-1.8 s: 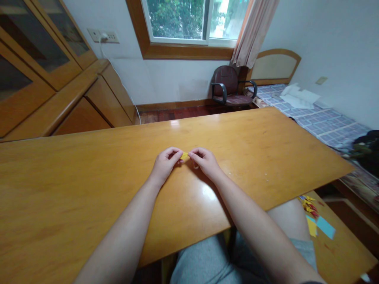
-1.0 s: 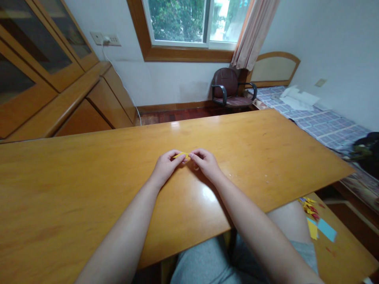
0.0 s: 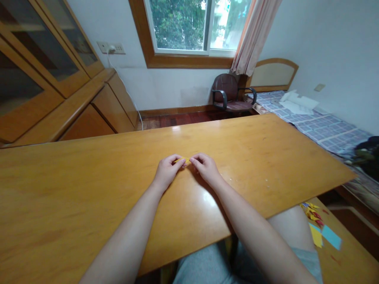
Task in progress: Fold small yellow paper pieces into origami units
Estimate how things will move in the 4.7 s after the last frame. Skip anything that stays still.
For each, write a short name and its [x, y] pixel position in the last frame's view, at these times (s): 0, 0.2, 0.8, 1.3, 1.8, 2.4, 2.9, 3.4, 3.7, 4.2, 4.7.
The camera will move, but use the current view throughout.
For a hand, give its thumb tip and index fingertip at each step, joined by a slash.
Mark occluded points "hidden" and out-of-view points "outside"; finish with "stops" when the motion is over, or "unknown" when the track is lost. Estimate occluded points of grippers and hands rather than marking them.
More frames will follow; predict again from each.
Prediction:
left hand: [185, 161]/[185, 164] [186, 160]/[185, 164] [185, 159]/[185, 163] [185, 159]/[184, 162] [183, 156]/[183, 160] [184, 156]/[184, 160] [185, 158]/[185, 158] [180, 154]/[180, 151] [181, 156]/[179, 151] [182, 156]/[180, 152] [186, 160]/[183, 151]

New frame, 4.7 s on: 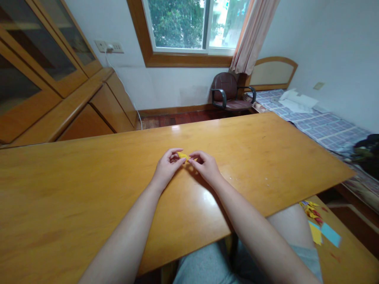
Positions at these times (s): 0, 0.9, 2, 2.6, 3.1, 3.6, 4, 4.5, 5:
left hand: [186, 159]/[182, 151] [185, 160]/[181, 149] [181, 155]/[178, 150] [183, 156]/[180, 152] [183, 156]/[180, 151] [183, 157]/[180, 150] [184, 159]/[187, 160] [186, 163]/[187, 165] [186, 162]/[183, 161]

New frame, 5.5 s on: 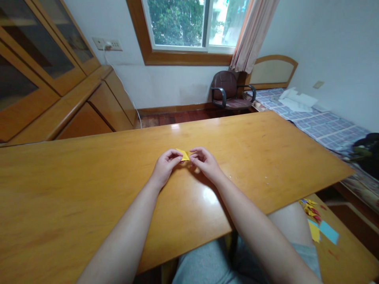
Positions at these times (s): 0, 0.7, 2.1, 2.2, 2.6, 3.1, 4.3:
left hand: [183, 158]/[181, 157] [182, 158]/[181, 156] [187, 160]/[185, 161] [187, 160]/[185, 161] [188, 162]/[186, 162] [189, 162]/[187, 162] [187, 160]/[186, 161]

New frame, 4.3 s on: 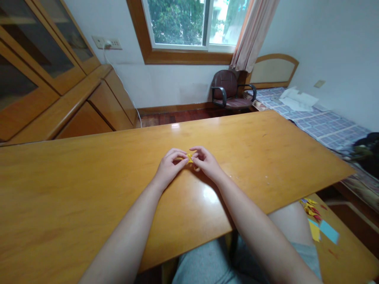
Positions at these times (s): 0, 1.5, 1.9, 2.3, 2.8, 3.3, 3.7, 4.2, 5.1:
right hand: [191, 159]/[191, 151] [187, 161]/[187, 156] [188, 162]/[186, 157] [190, 160]/[188, 159] [191, 158]/[192, 157] [190, 158]/[192, 158] [190, 158]/[193, 158] [190, 157]/[194, 156] [188, 161]/[191, 159]

